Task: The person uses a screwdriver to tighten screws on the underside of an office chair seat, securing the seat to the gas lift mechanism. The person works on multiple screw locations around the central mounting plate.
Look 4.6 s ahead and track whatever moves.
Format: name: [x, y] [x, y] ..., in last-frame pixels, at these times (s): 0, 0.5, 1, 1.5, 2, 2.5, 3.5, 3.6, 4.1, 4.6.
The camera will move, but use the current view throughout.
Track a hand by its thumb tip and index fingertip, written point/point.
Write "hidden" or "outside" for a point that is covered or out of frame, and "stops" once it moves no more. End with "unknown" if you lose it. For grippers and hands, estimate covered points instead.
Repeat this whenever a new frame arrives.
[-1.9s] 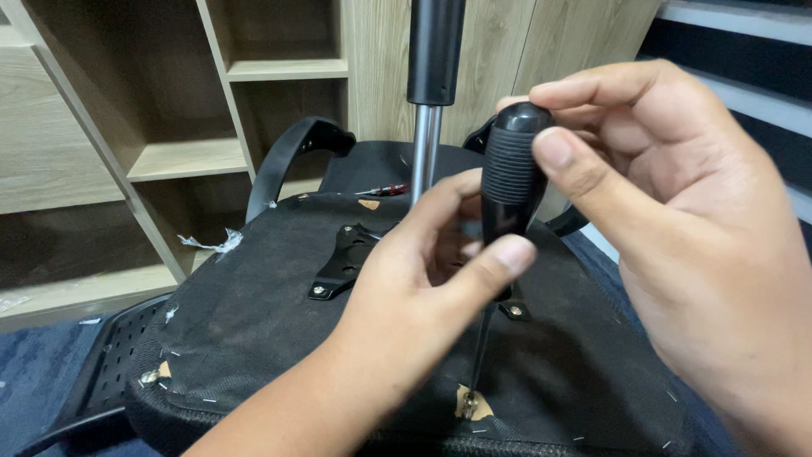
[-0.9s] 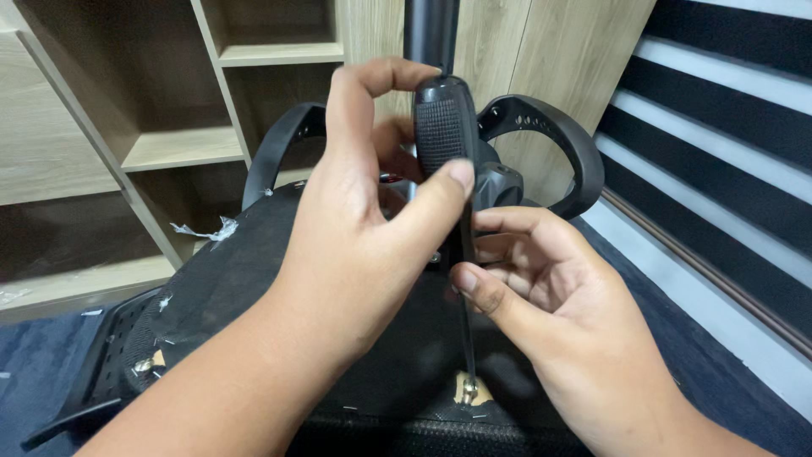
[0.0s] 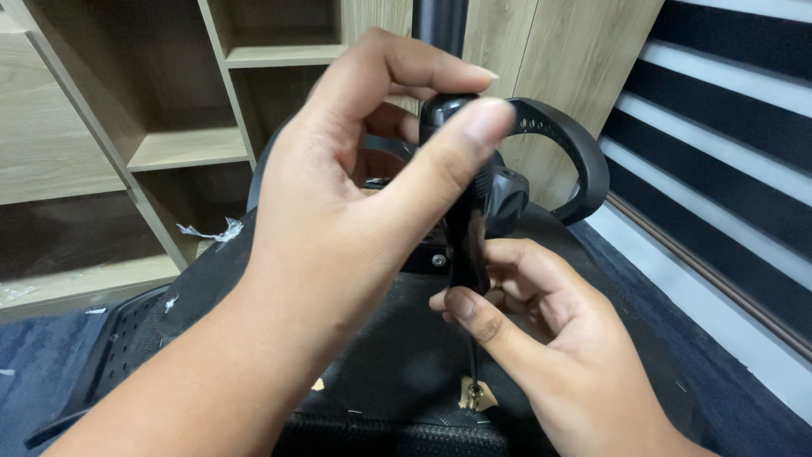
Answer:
black-handled screwdriver: [464, 222] [465, 224] [470, 229] [493, 218] [468, 224] [461, 218] [461, 223] [462, 219] stops
left hand: [486, 138]/[474, 98] [494, 124]/[468, 86] [465, 137]/[458, 96] [501, 302]/[469, 262] [480, 283]/[438, 276] [476, 254]/[454, 197] [470, 251]/[441, 116] [477, 247]/[446, 137] [479, 236]/[467, 182] [472, 244]/[458, 174]
right hand: [461, 299]/[447, 264] [465, 297]/[460, 260] [502, 169]/[478, 88] [501, 118]/[485, 99] [509, 132]/[470, 102] [491, 137]/[462, 100] [494, 143]/[463, 105] [480, 147]/[465, 100] [468, 152]/[470, 96] [470, 154]/[457, 113]

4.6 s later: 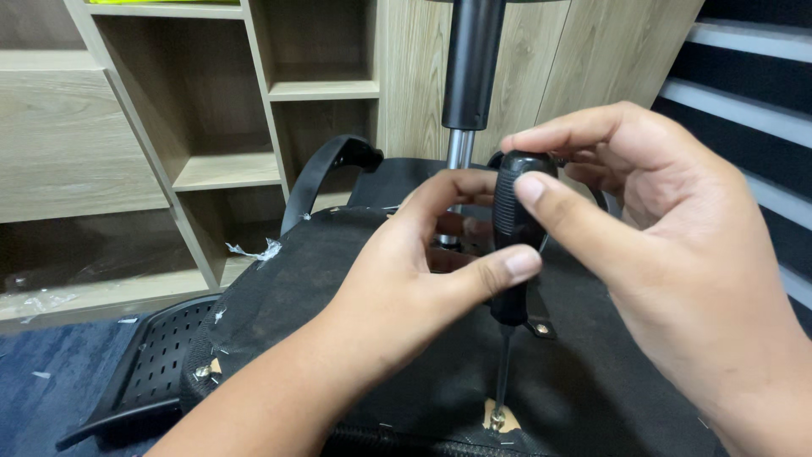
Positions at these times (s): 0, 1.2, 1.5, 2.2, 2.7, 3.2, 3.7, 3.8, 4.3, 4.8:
black-handled screwdriver: [515, 239] [521, 251] [517, 247] [544, 253] [553, 253] [562, 255] [582, 259] [585, 260] [564, 254] [559, 257]
left hand: [523, 265]/[505, 203] [552, 279]/[511, 207] [539, 266]/[517, 185] [567, 278]/[541, 224] [560, 282]/[555, 216] [541, 393]/[526, 375] [513, 434]/[515, 420] [524, 441]/[524, 424] [524, 435]/[539, 430] [557, 354]/[541, 303]
right hand: [529, 186]/[515, 151] [533, 183]/[530, 144] [518, 197]/[520, 139] [537, 195]/[546, 150] [563, 182]/[568, 139] [595, 174]/[584, 141] [575, 189]/[620, 145] [579, 188]/[620, 145] [615, 163]/[591, 129] [597, 166]/[589, 138]

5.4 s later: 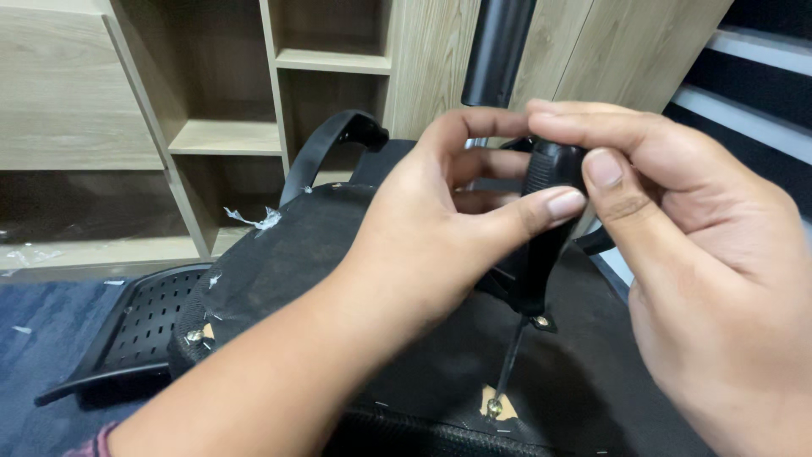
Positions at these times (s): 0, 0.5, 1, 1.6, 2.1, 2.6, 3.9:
black-handled screwdriver: [542, 248] [538, 251] [532, 256] [544, 257] [563, 251] [614, 244] [627, 244]
left hand: [578, 203]/[524, 121] [562, 175]/[545, 156] [576, 217]/[538, 174] [560, 214]/[538, 170] [568, 197]/[542, 158] [626, 177]/[587, 152] [639, 180]/[611, 158]
right hand: [594, 159]/[549, 122] [604, 147]/[573, 134] [581, 168]/[550, 140] [583, 174]/[551, 152] [603, 165]/[573, 134] [658, 178]/[642, 122] [671, 212]/[670, 137]

